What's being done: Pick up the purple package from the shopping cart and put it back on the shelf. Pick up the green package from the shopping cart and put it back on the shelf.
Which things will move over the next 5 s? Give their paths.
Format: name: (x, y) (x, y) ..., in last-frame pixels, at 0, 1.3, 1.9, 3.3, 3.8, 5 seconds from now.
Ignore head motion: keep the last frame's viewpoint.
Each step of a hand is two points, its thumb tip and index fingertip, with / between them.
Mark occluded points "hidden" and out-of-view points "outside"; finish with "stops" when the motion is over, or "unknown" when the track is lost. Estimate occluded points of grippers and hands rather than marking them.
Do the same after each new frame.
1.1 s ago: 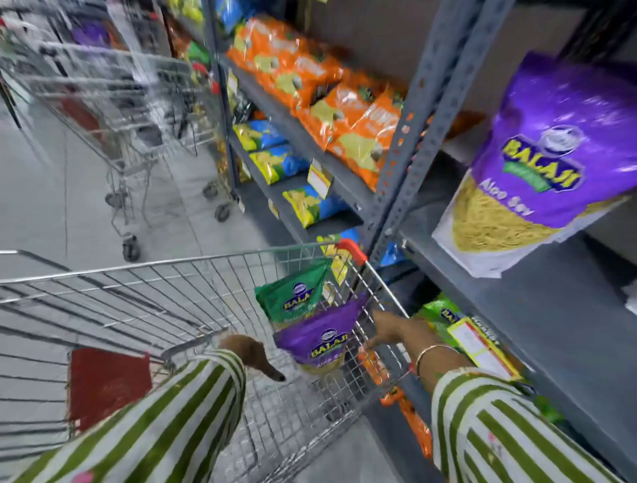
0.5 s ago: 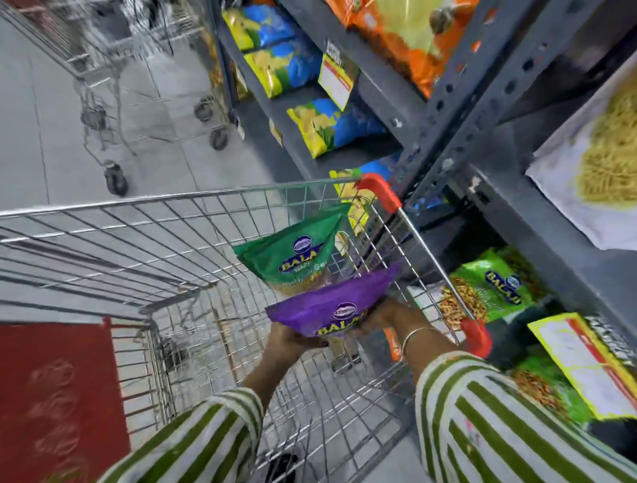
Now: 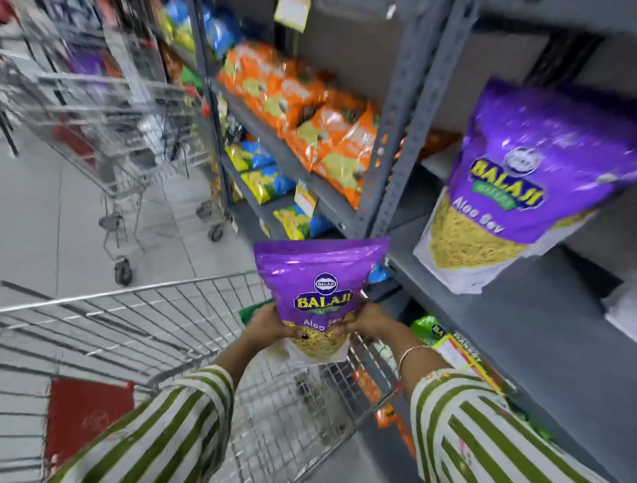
purple Balaji Aloo Sev pouch: (320, 299) outside outside stops
green Balaji Ratlami Sev pouch: (254, 315) (254, 315) (254, 315) (315, 275) (597, 307) outside
left hand: (302, 337)/(298, 313) (597, 323)/(578, 295) (307, 321)/(303, 322) (305, 327)/(297, 305) (524, 367)/(503, 319) outside
right hand: (336, 334)/(339, 305) outside (428, 327)/(432, 327) (328, 313)/(343, 286) (593, 389)/(607, 322) outside

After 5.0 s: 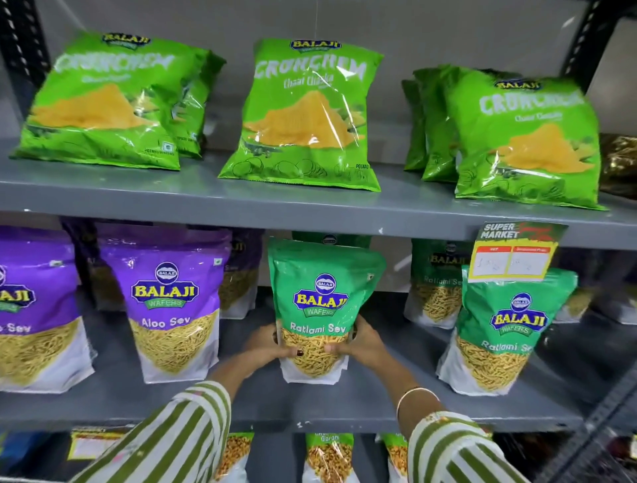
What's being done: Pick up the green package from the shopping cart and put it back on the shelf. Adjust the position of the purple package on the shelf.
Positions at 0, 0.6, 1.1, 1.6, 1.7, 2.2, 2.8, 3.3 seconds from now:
purple Balaji Aloo Sev pouch: (167, 302) (167, 302) (167, 302) (167, 302) (167, 302) (174, 304) (198, 313) (201, 313)
green Balaji Ratlami Sev pouch: (320, 309) (349, 317) (347, 321) (352, 318) stops
left hand: (299, 356)/(295, 336) (329, 370)/(315, 348) (332, 374)/(315, 352) (227, 364)/(200, 339) (182, 356)/(147, 334) (156, 366)/(150, 342) (173, 383)/(162, 362) (137, 361)/(122, 344)
right hand: (325, 352)/(341, 320) (351, 375)/(362, 352) (351, 381)/(362, 357) (285, 406)/(297, 407) (227, 387)/(236, 383) (184, 358)/(209, 328) (200, 380)/(227, 352) (196, 411)/(219, 405)

